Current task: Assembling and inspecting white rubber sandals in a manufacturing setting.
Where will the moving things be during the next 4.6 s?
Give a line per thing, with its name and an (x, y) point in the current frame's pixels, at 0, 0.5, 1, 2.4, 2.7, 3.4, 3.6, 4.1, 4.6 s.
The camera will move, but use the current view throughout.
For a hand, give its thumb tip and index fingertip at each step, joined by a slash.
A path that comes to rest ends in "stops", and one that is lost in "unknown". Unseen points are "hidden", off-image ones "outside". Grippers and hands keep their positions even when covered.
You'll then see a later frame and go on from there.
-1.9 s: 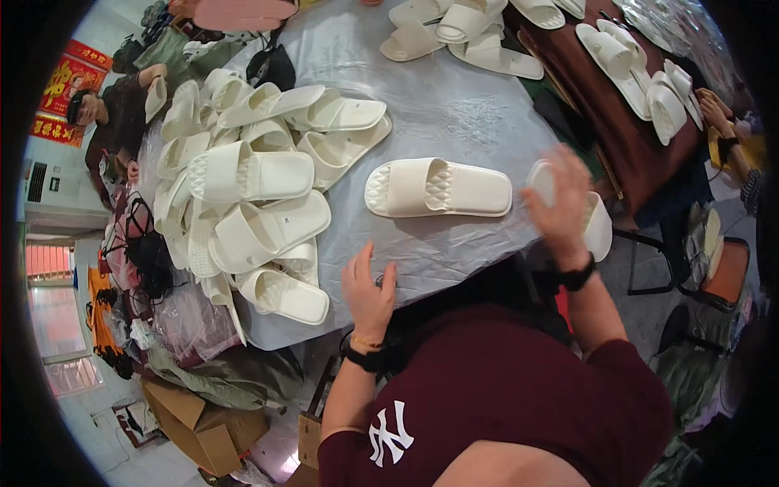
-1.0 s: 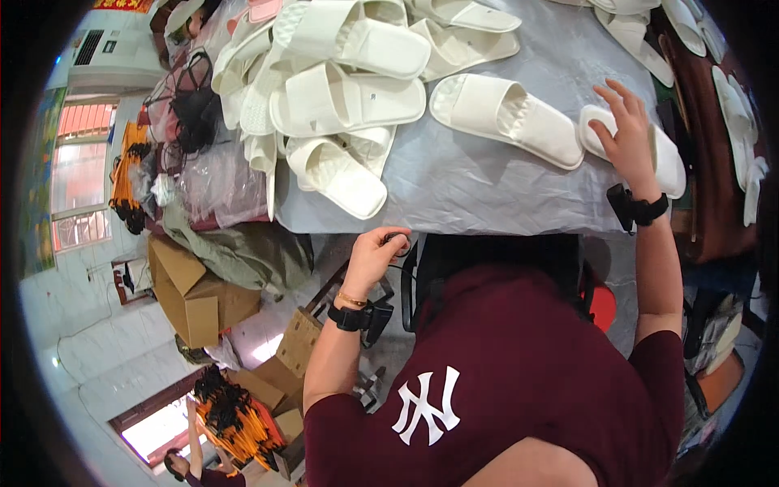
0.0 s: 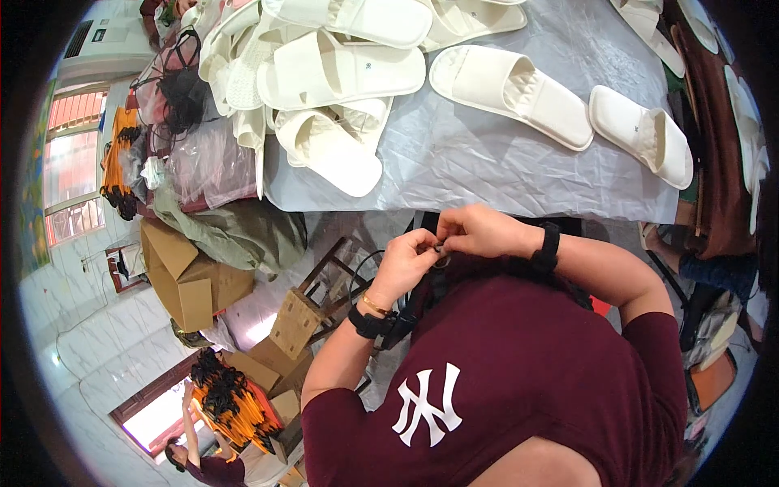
left hand: (438, 250)/(438, 248) (426, 249)/(422, 247) (340, 289)/(324, 277) (378, 215)/(381, 221) (344, 240)/(346, 240) outside outside outside (386, 180)/(382, 191)
right hand: (446, 251)/(446, 239) (427, 236)/(426, 231) (427, 216)/(427, 214) (414, 217)/(414, 217) (417, 213)/(413, 209) (367, 236)/(358, 193) (357, 209)/(348, 186) (372, 210)/(361, 206) (402, 202)/(393, 193)

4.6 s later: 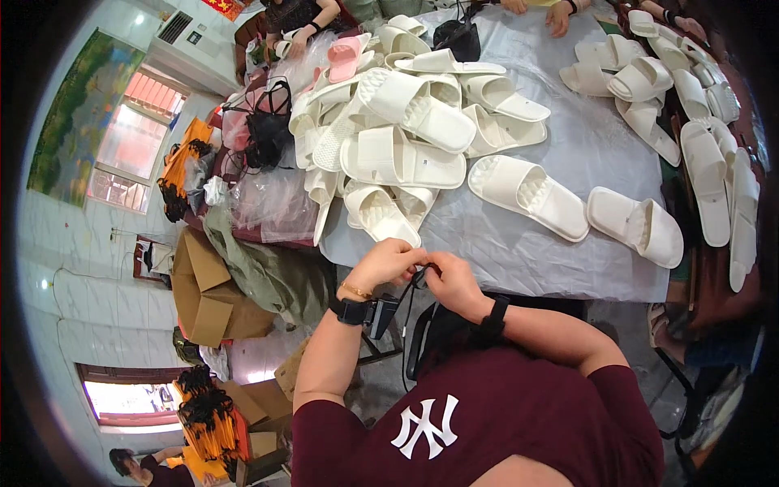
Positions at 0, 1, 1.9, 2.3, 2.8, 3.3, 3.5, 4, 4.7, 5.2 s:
left hand: (422, 249)/(417, 259) (429, 256)/(439, 248) (439, 261)/(447, 244) (441, 261)/(452, 244) (438, 259)/(451, 241) (440, 262)/(453, 245) (437, 262)/(452, 240) (435, 261)/(448, 239) (409, 233)/(408, 215) (511, 203)/(493, 169)
right hand: (431, 269)/(425, 262) (446, 262)/(443, 256) (451, 250)/(447, 249) (449, 260)/(445, 254) (445, 266)/(446, 266) (444, 268)/(446, 268) (448, 266)/(448, 266) (443, 274)/(446, 269) (567, 232)/(563, 228) (640, 236)/(668, 223)

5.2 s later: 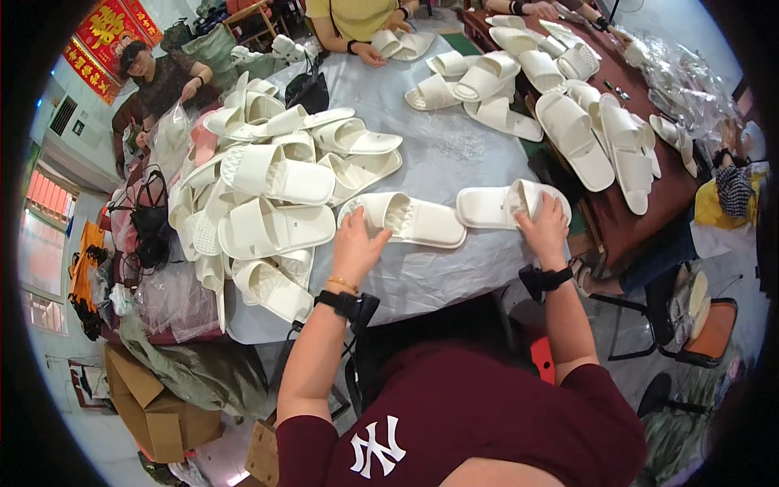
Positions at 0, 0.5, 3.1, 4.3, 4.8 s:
white rubber sandal: (402, 219) (427, 212) (416, 262) (389, 259) (392, 256)
white rubber sandal: (512, 206) (473, 257) (449, 235) stops
left hand: (387, 234)/(362, 208) (422, 211)/(410, 188) (384, 270)/(366, 257) (377, 255)/(359, 236) (399, 250)/(390, 232)
right hand: (525, 215)/(549, 193) (502, 250)/(484, 215) (627, 281)/(621, 283) (461, 176)/(464, 173) (486, 226)/(486, 225)

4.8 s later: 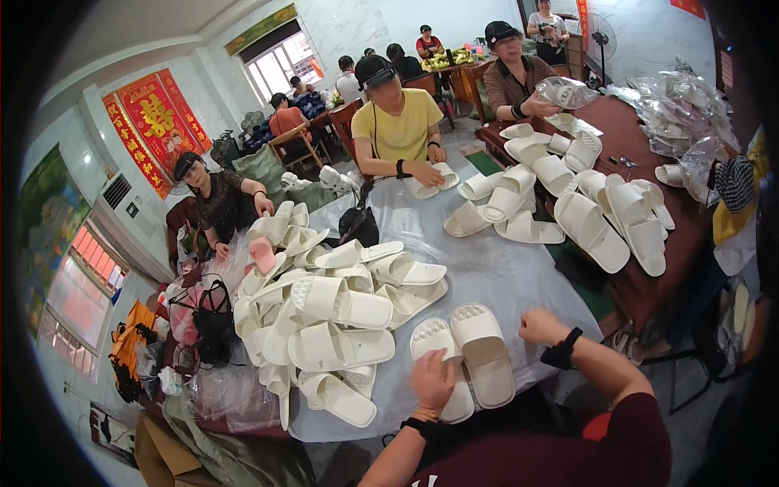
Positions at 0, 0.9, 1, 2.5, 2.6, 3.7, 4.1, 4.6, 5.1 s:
left hand: (449, 362)/(441, 348) (443, 370)/(449, 367) (437, 368)/(442, 364) (408, 309)/(412, 313) (410, 308)/(414, 312) (470, 309)/(470, 309) (453, 310)/(455, 311) (441, 316)/(444, 313) (442, 318)/(445, 312)
right hand: (524, 330)/(525, 329) (488, 387)/(486, 388) (489, 387)/(489, 388) (483, 373)/(484, 375) (481, 380)/(482, 381) (477, 357)/(473, 354) (468, 315)/(466, 299) (461, 318)/(458, 315) (460, 320)/(459, 319)

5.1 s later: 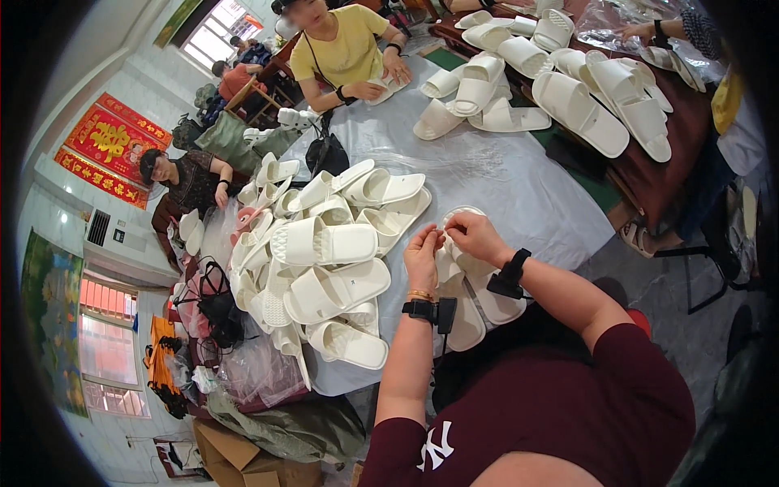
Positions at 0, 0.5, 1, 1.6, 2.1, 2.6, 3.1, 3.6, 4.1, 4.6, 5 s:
white rubber sandal: (454, 296) (454, 296) (454, 296) (445, 296) (442, 292) (443, 297) (265, 228) hidden hidden hidden hidden
white rubber sandal: (487, 273) (487, 273) (487, 273) (482, 268) (479, 260) (483, 246) (303, 187) hidden hidden hidden hidden
white rubber sandal: (632, 105) (632, 105) (632, 105) (632, 105) (632, 105) (632, 105) (632, 105) (624, 95) (589, 90) (461, 280) (436, 297)
white rubber sandal: (651, 89) (651, 89) (651, 89) (651, 89) (651, 89) (651, 89) (651, 89) (650, 88) (580, 120) (505, 244) (523, 241)
left hand: (432, 232)/(434, 225) (435, 232)/(437, 225) (443, 234)/(446, 231) (432, 241)/(426, 233) (406, 284)/(407, 279) (414, 283)/(411, 277) (410, 285)/(408, 279) (411, 286)/(409, 280) (419, 286)/(416, 279) (427, 289)/(437, 281) (398, 294)/(400, 289)
right hand: (451, 231)/(450, 230) (452, 230)/(450, 228) (453, 232)/(455, 231) (461, 226)/(459, 219) (466, 293)/(477, 278) (464, 261)/(471, 254) (321, 199)/(323, 190) (632, 120)/(632, 99) (633, 133)/(629, 116) (504, 272)/(496, 243) (535, 230)/(531, 197)

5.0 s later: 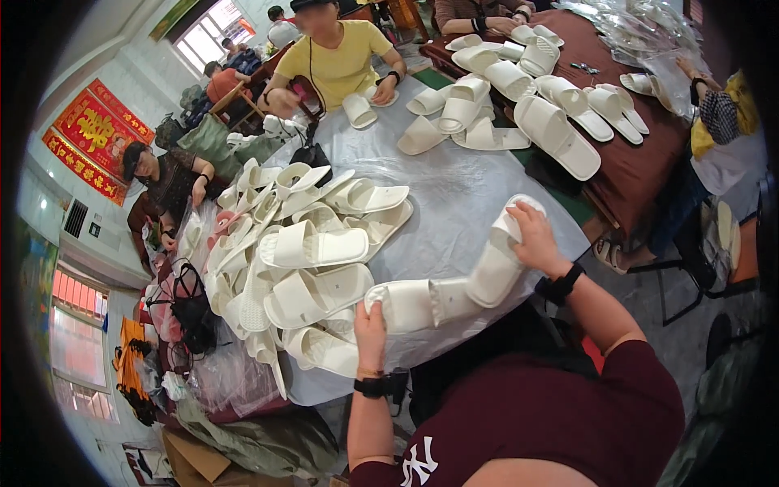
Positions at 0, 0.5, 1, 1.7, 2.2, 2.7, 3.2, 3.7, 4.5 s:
white rubber sandal: (417, 304) (438, 296) (430, 304) stops
white rubber sandal: (503, 251) (488, 274) (469, 285) stops
thin clear plastic tie: hidden hidden hidden hidden hidden (494, 290) (472, 300) (419, 317) (398, 309)
left hand: (377, 303)/(379, 298) (410, 271)/(389, 258) (426, 296)/(407, 275) (426, 297)/(408, 278) (427, 290)/(412, 273) (490, 301)/(492, 292) (472, 302)/(475, 296) (419, 318)/(429, 315) (410, 314)/(421, 312)
right hand: (513, 243)/(510, 212) (495, 261)/(490, 229) (485, 244)/(471, 232) (469, 203)/(468, 203) (551, 256)/(551, 250) (503, 294)/(500, 290) (475, 208)/(459, 192) (485, 201)/(473, 189) (492, 296)/(483, 282)

